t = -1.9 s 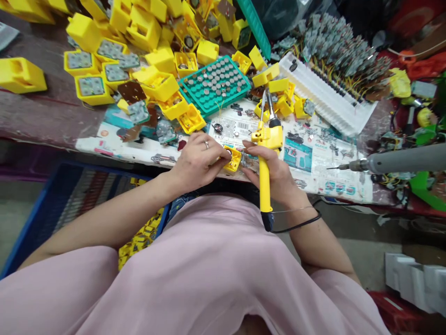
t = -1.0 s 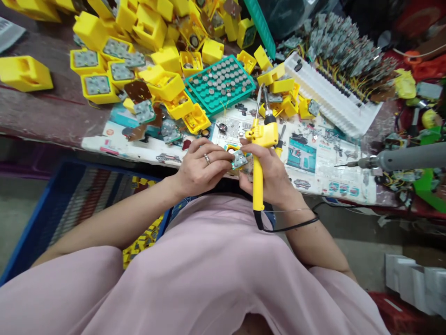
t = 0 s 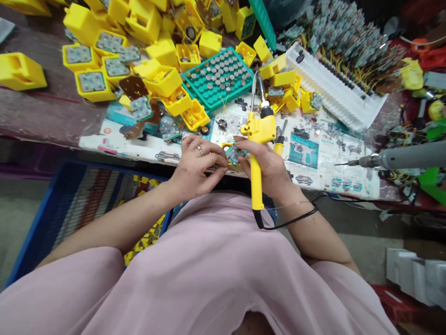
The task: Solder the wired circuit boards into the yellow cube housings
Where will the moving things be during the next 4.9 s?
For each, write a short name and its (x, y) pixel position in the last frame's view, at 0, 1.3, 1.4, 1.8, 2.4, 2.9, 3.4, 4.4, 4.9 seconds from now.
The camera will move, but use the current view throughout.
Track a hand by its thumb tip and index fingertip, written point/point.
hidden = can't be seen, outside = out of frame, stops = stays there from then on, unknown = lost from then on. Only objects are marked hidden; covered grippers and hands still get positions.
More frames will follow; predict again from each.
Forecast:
yellow soldering gun: (257, 146) (263, 151) (266, 152) (257, 153) (255, 150) (271, 156) (327, 228) (276, 229) (277, 234)
left hand: (225, 166)/(224, 168) (228, 159)/(226, 161) (227, 158)/(225, 162) (222, 155)/(222, 158) (223, 162)/(225, 164) (226, 164)/(227, 167) stops
right hand: (242, 159)/(231, 146) (239, 161)/(243, 150) (240, 159)/(244, 149) (233, 161)/(234, 148) (238, 163)/(232, 150) (243, 169)/(246, 161) (304, 247)/(311, 203) (260, 226)/(266, 226) (261, 225)/(267, 228)

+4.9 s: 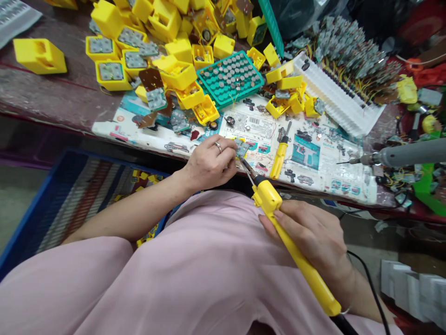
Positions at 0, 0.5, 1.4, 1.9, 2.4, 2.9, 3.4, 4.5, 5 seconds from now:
yellow soldering gun: (281, 223) hidden hidden (318, 184) (328, 174) (321, 166) (323, 169) (291, 159) (363, 143)
yellow cube housing with circuit board: (240, 150) (241, 150) (236, 147) (202, 100) (137, 46) (149, 57) stops
yellow cube housing with circuit board: (279, 72) (279, 72) (279, 72) (279, 72) (279, 72) (279, 72) (282, 40) (254, 138) (250, 139)
yellow-handled screwdriver: (279, 157) (279, 157) (279, 157) (279, 157) (279, 157) (279, 157) (279, 157) (278, 162) (320, 148)
left hand: (234, 159)/(235, 162) (234, 157)/(235, 162) (235, 163)/(240, 147) (207, 120)/(211, 80) (139, 43)/(137, 26) (260, 84)/(268, 83) (285, 48)/(295, 17) (246, 155)/(254, 126) (251, 151)/(256, 121)

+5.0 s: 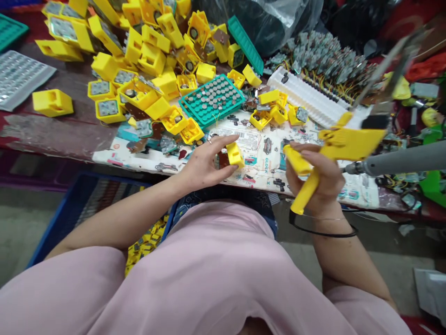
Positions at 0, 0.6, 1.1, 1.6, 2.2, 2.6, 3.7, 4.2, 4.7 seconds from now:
yellow soldering gun: (334, 154) (279, 159) (252, 151) (242, 151) (264, 150) (265, 151) (257, 148) (302, 181) (289, 190)
yellow cube housing with circuit board: (233, 154) (235, 163) (230, 161) (224, 168) (245, 166) (240, 160) (233, 166) (236, 162) (239, 163)
yellow-handled screwdriver: (296, 160) (266, 170) (265, 156) stops
left hand: (235, 165)/(238, 137) (229, 167)/(231, 152) (226, 145)/(227, 144) (217, 147)/(220, 156) (237, 164)/(238, 162) (236, 158)/(231, 156) (230, 155)/(231, 156) (227, 150)/(226, 153) (227, 153)/(228, 155)
right hand: (287, 167)/(294, 155) (269, 172)/(261, 164) (226, 167)/(233, 149) (219, 178)/(224, 154) (233, 172)/(245, 150) (239, 171)/(243, 150) (237, 173)/(235, 150) (275, 187)/(280, 154) unknown

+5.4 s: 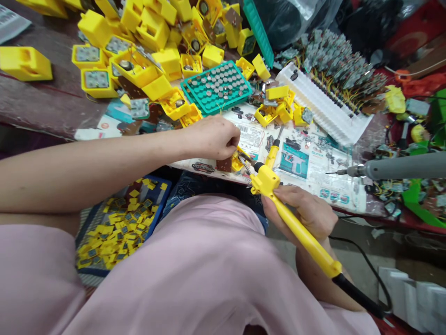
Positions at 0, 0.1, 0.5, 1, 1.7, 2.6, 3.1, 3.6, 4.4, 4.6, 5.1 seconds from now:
yellow soldering gun: (277, 200) (278, 200) (284, 203) (312, 176) (330, 157) (322, 153) (374, 167) (352, 171) (330, 172) (304, 168) (287, 159)
yellow cube housing with circuit board: (237, 161) (237, 161) (238, 160) (239, 159) (238, 160) (239, 162) (240, 148) (236, 154) (240, 160) (233, 159) (229, 154)
yellow-handled screwdriver: (272, 154) (272, 154) (272, 154) (272, 154) (294, 159) (276, 171) (325, 172) (302, 181) (291, 181) (281, 173) (266, 158)
left hand: (230, 146)/(230, 149) (230, 146)/(230, 148) (230, 146)/(229, 148) (242, 169)/(242, 133) (233, 170)/(239, 145) (236, 169)/(236, 154) (239, 154)/(241, 134) (233, 143)/(239, 141) (237, 144)/(240, 145) (240, 174)/(242, 135) (229, 163)/(235, 147)
right hand: (264, 196)/(275, 202) (264, 197)/(275, 201) (271, 198)/(279, 202) (281, 185)/(317, 154) (286, 159)/(292, 148) (267, 175)/(279, 168) (301, 173)/(355, 170) (270, 182)/(328, 174) (268, 176)/(293, 171) (272, 173)/(274, 165) (278, 167)/(267, 159)

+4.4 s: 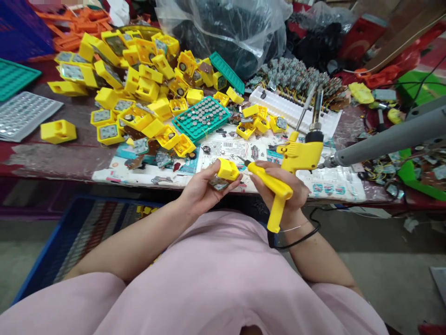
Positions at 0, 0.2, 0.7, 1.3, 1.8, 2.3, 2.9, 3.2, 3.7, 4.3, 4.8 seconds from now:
yellow soldering gun: (294, 164) (283, 167) (272, 162) (283, 161) (277, 164) (272, 165) (273, 166) (278, 168) (280, 167) (251, 163) (248, 161)
yellow cube housing with circuit board: (226, 171) (220, 171) (219, 169) (217, 168) (221, 171) (220, 172) (175, 127) (177, 126) (181, 126) (185, 125) (185, 125)
yellow cube housing with circuit board: (251, 111) (251, 111) (251, 111) (251, 111) (251, 111) (251, 111) (251, 111) (251, 111) (247, 109) (228, 175) (222, 175)
yellow-handled screwdriver: (268, 179) (265, 175) (254, 165) (250, 160) stops
left hand: (221, 158)/(226, 159) (229, 183)/(225, 150) (221, 176)/(224, 161) (219, 140)/(216, 144) (224, 180)/(223, 164) (220, 178)/(222, 164) (183, 127)/(175, 108) (232, 115)/(229, 115) (245, 114)/(243, 104) (224, 180)/(224, 170) (212, 163)/(219, 156)
right hand: (250, 179)/(263, 169) (258, 177)/(256, 169) (266, 171)/(255, 166) (270, 171)/(261, 161) (259, 173)/(258, 165) (255, 174)/(255, 166) (256, 174)/(254, 169) (259, 173)/(258, 167) (260, 172)/(261, 165) (226, 189)/(231, 169) (227, 184)/(228, 164)

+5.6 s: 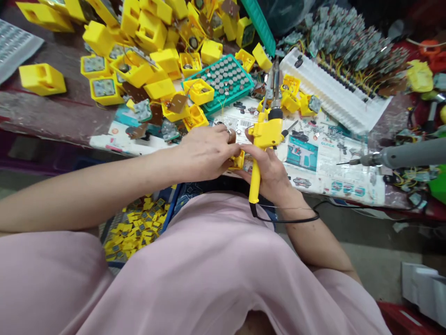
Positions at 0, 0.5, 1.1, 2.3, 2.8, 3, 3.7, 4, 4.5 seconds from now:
yellow soldering gun: (263, 144) (270, 137) (278, 137) (269, 140) (268, 142) (266, 146) (262, 149) (262, 147) (259, 146)
yellow cube housing with circuit board: (236, 160) (240, 155) (249, 157) (239, 158) (244, 156) (238, 155) stops
left hand: (232, 160)/(232, 158) (235, 146)/(232, 149) (258, 177)/(238, 168) (219, 157)/(232, 158) (231, 149)/(234, 152) (224, 154)/(224, 154) (227, 153)/(221, 150) (230, 149)/(226, 150) (232, 147)/(225, 148)
right hand: (238, 169)/(238, 146) (241, 161)/(248, 141) (245, 169)/(250, 142) (247, 157)/(249, 142) (240, 165)/(245, 147) (238, 164)/(243, 150) (231, 166)/(240, 149) (232, 164)/(241, 145) (232, 162)/(239, 144)

